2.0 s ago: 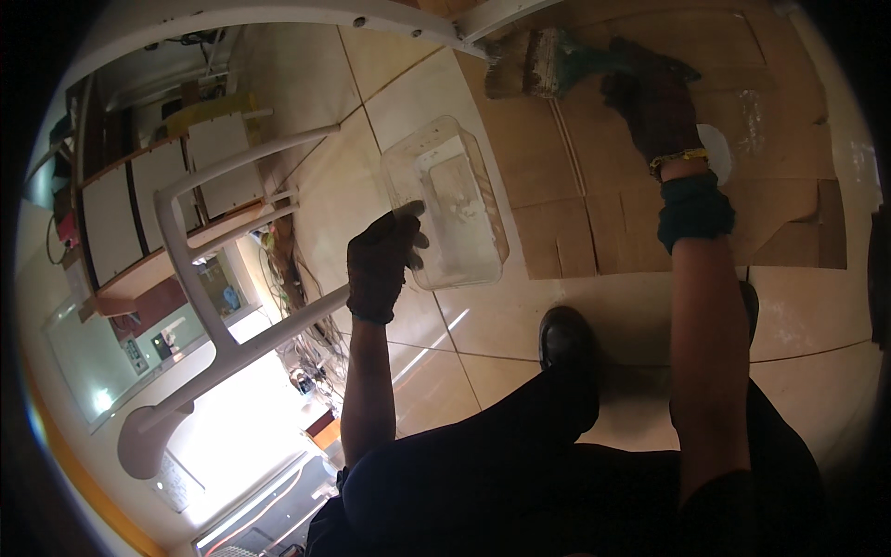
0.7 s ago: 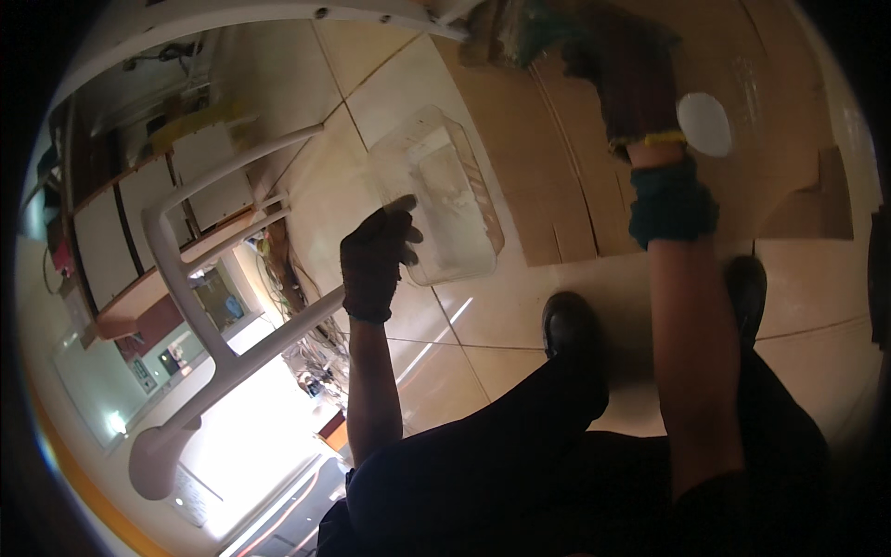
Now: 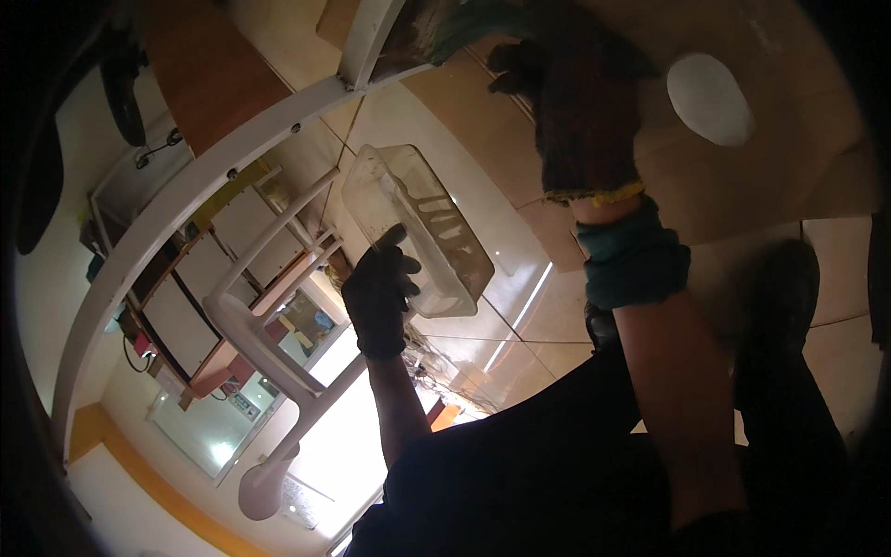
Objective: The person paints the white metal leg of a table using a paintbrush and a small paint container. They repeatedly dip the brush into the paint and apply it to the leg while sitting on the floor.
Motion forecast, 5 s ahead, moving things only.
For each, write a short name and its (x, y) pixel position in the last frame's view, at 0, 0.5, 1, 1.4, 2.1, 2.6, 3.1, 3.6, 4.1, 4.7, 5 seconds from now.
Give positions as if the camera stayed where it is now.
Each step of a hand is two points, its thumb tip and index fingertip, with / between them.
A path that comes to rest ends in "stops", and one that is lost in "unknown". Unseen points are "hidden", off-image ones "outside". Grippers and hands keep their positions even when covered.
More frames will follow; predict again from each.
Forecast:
green-handled paintbrush: (473, 22) (512, 23) (468, 75) (449, 80) (462, 77) (459, 67) (466, 83) (473, 82) (499, 94) (471, 106) (467, 96)
clear plastic paint container: (418, 231) (426, 235) (429, 243) (438, 247) (445, 238) (445, 240) (446, 241) (448, 236) (472, 231) (517, 213) (514, 217)
left hand: (391, 251)/(398, 234) (399, 257)/(402, 238) (401, 270)/(406, 251) (409, 273)/(417, 255) (412, 262)/(422, 245) (414, 265)/(422, 248) (417, 268)/(424, 249) (421, 268)/(429, 247) (440, 257)/(449, 239) (484, 237)/(494, 220) (483, 241)/(495, 225)
right hand: (551, 1)/(541, 3) (564, 34)/outside (499, 163)/(477, 110) (495, 129)/(456, 110) (518, 125)/(485, 108) (510, 113)/(478, 97) (510, 143)/(484, 133) (524, 132)/(498, 119) (559, 157)/(523, 137) (529, 154)/(493, 145) (529, 129)/(483, 129)

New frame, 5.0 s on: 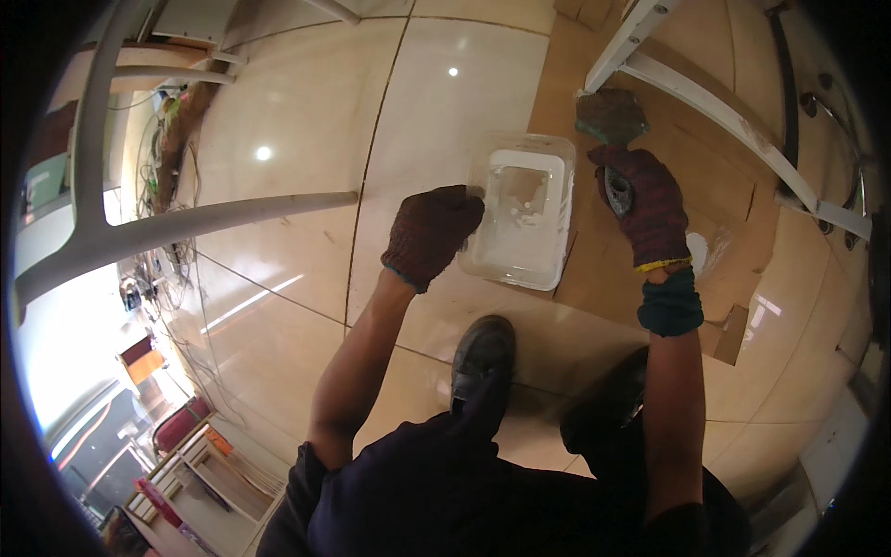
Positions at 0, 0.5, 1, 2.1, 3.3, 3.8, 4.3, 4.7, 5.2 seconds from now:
green-handled paintbrush: (613, 136) (620, 138) (622, 139) (656, 146) (663, 145) (641, 155) (714, 189) (734, 95) (726, 102)
clear plastic paint container: (519, 210) (523, 213) (534, 210) (551, 211) (550, 212) (541, 216) (517, 204) (520, 210) (521, 217)
left hand: (478, 204)/(478, 201) (482, 204)/(480, 208) (493, 204)/(482, 214) (508, 205)/(498, 209) (507, 203)/(497, 210) (499, 207)/(490, 215) (478, 195)/(479, 191) (482, 203)/(482, 197) (485, 205)/(483, 202)
right hand: (607, 182)/(599, 156) (619, 179)/(612, 153) (623, 174)/(618, 151) (653, 198)/(658, 169) (662, 192)/(671, 170) (636, 204)/(650, 180) (734, 201)/(728, 183) (768, 89)/(754, 87) (759, 82)/(744, 99)

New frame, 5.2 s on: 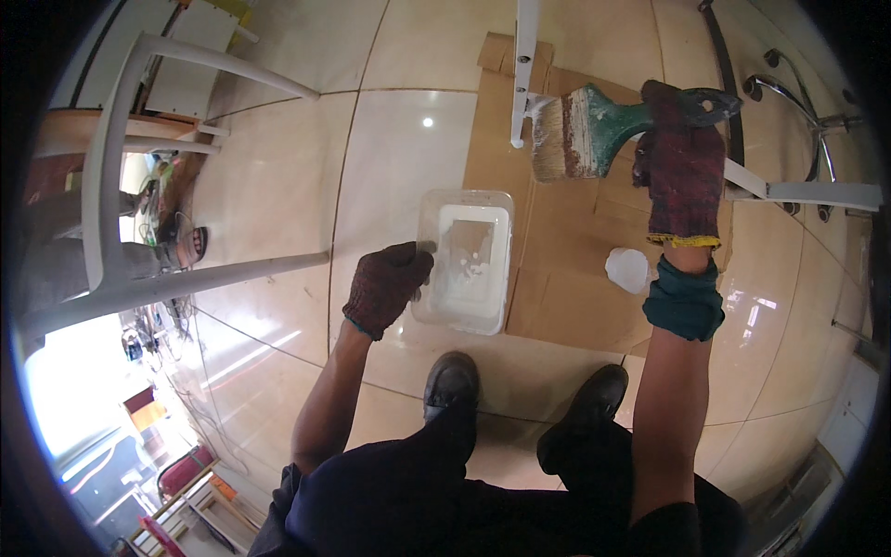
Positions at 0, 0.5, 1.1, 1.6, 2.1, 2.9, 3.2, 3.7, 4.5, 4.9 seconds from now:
green-handled paintbrush: (624, 123) (623, 125) (626, 106) (610, 116) (603, 133) (601, 157) (596, 165) (584, 152) (796, 290) (766, 361)
clear plastic paint container: (464, 262) (464, 261) (466, 261) (467, 260) (467, 260) (469, 260) (470, 262) (475, 261) (578, 269) (599, 295)
left hand: (428, 256)/(431, 253) (430, 256)/(433, 252) (430, 256)/(433, 253) (431, 256)/(434, 248) (430, 256)/(435, 249) (431, 256)/(434, 250) (431, 256)/(430, 267) (434, 257)/(431, 263) (534, 244)/(515, 236) (574, 265)/(547, 254)
right hand: (652, 91)/(645, 112) (650, 94)/(639, 114) (661, 86)/(642, 92) (642, 93)/(630, 98) (642, 115)/(629, 121) (630, 153)/(618, 145) (623, 156)/(617, 143) (597, 157)/(597, 137) (820, 342)/(813, 301) (753, 419)/(772, 402)

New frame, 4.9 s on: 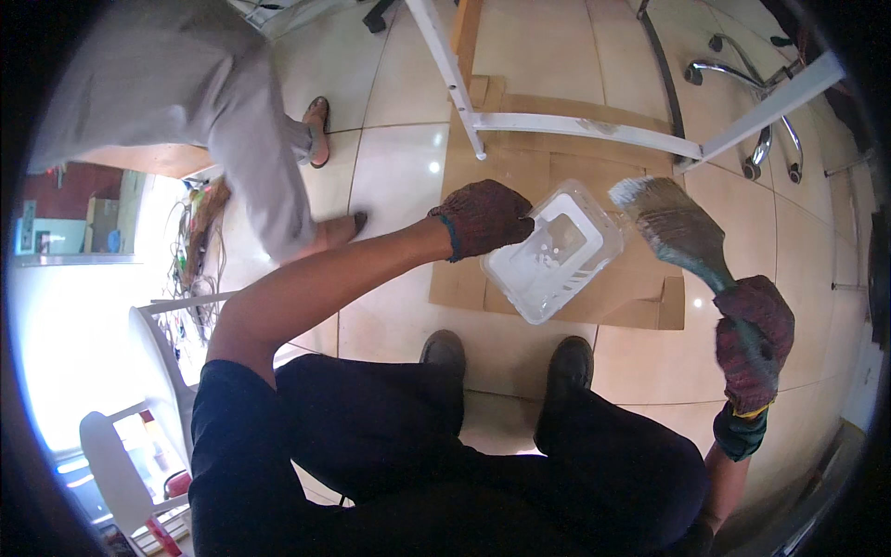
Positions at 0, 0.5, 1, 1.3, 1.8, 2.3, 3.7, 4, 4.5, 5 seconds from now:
green-handled paintbrush: (703, 258) (644, 286) (688, 247) (689, 241) (697, 239) (685, 235) (701, 223) (706, 217) (703, 232) (695, 235)
clear plastic paint container: (554, 252) (571, 240) (572, 198) (574, 189) (562, 228) (551, 236) (526, 156) (515, 159) stops
left hand: (527, 227)/(508, 225) (551, 215)/(536, 212) (548, 175)/(530, 181) (547, 167)/(529, 168) (531, 198)/(512, 198) (529, 203)/(509, 201) (471, 148)/(485, 138) (475, 151)/(465, 144) (473, 147)/(462, 152) (472, 149)/(471, 142)
right hand: (716, 322)/(725, 294) (666, 336)/(653, 314) (715, 323)/(704, 287) (719, 319)/(708, 282) (730, 308)/(718, 276) (720, 307)/(707, 272) (732, 290)/(727, 255) (732, 291)/(727, 256) (725, 291)/(718, 260) (718, 299)/(716, 267)

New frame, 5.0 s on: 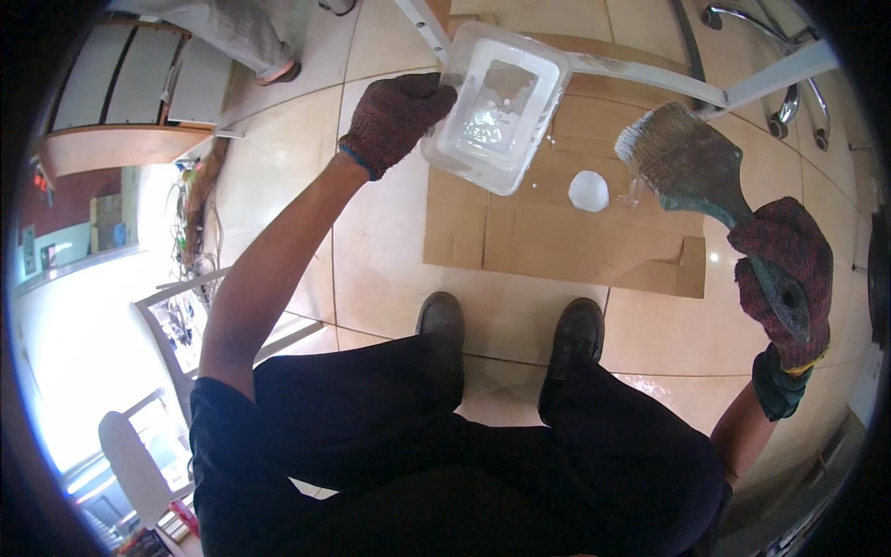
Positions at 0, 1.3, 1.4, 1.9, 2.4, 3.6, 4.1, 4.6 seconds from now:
green-handled paintbrush: (718, 198) (707, 200) (720, 206) (717, 207) (714, 205) (712, 221) (694, 226) (685, 218)
clear plastic paint container: (497, 109) (492, 115) (497, 112) (462, 122) (475, 129) (452, 112) (443, 116) (428, 124)
left hand: (447, 95)/(448, 87) (448, 104)/(442, 98) (443, 108)/(439, 102) (420, 102)/(427, 93) (435, 110)/(437, 107) (416, 100)/(420, 89) (413, 103)/(413, 93) (402, 102)/(405, 98)
right hand: (742, 280)/(742, 242) (736, 267)/(732, 238) (735, 272)/(734, 241) (733, 280)/(731, 239) (739, 259)/(728, 242) (719, 279)/(721, 244) (706, 294)/(710, 260) (703, 293)/(706, 263)

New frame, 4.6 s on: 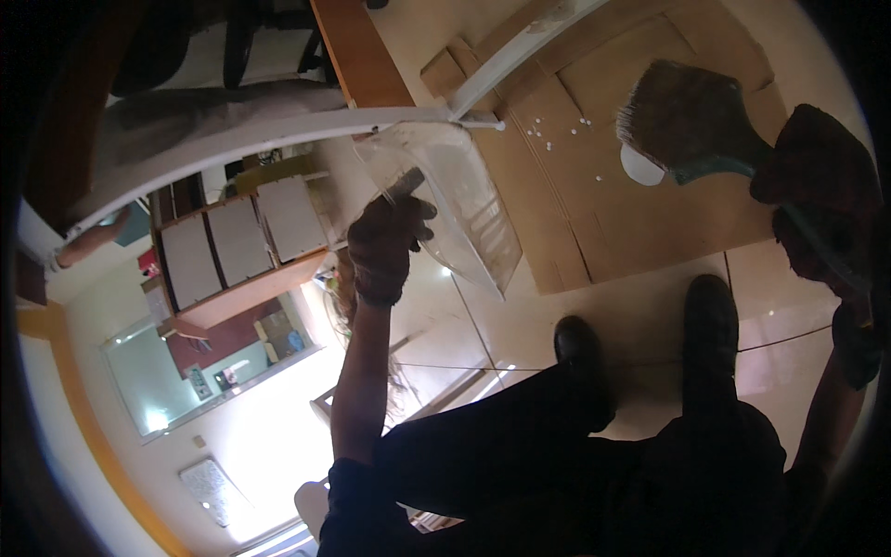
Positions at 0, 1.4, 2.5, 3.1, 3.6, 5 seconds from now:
green-handled paintbrush: (738, 153) (746, 158) (740, 166) (738, 169) (735, 172) (740, 181)
clear plastic paint container: (445, 199) (521, 239) (550, 204) (546, 197) (544, 197) (540, 187)
left hand: (408, 200)/(414, 189) (493, 205)/(481, 202) (516, 176)/(517, 176) (506, 172)/(514, 164) (512, 167)/(518, 157) (497, 157)/(494, 146)
right hand: (799, 254)/(789, 206) (800, 231)/(788, 199) (786, 239)/(772, 200) (786, 240)/(770, 204) (785, 241)/(767, 205) (785, 248)/(770, 213)

